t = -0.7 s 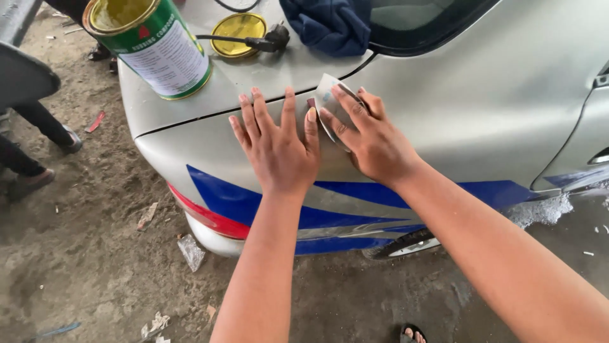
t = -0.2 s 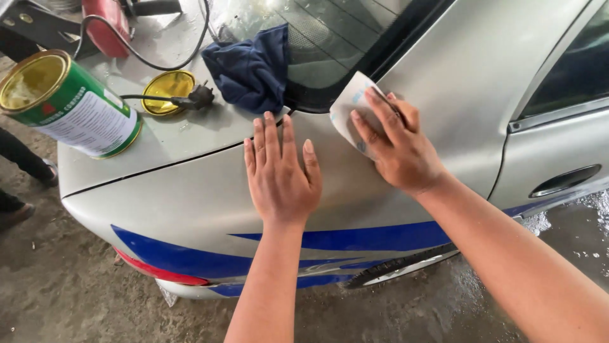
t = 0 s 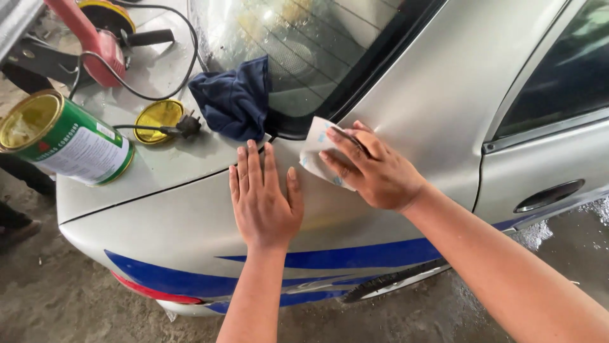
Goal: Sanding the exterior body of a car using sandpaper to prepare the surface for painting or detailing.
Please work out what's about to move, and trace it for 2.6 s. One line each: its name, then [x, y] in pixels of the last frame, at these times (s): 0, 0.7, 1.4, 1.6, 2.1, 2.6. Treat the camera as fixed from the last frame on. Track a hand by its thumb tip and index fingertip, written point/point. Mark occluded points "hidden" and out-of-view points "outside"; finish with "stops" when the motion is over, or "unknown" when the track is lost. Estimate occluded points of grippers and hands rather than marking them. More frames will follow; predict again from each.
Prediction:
folded white sandpaper sheet: [328, 152] [431, 48] outside [454, 9] outside outside
left hand: [292, 171]/[269, 147] [327, 143]/[306, 112] [426, 49]/[413, 16] [427, 49]/[411, 16] [431, 50]/[416, 11] [467, 52]/[465, 14]
right hand: [342, 163]/[325, 148] [443, 74]/[426, 46] [451, 41]/[450, 8] [467, 36]/[448, 14] outside outside

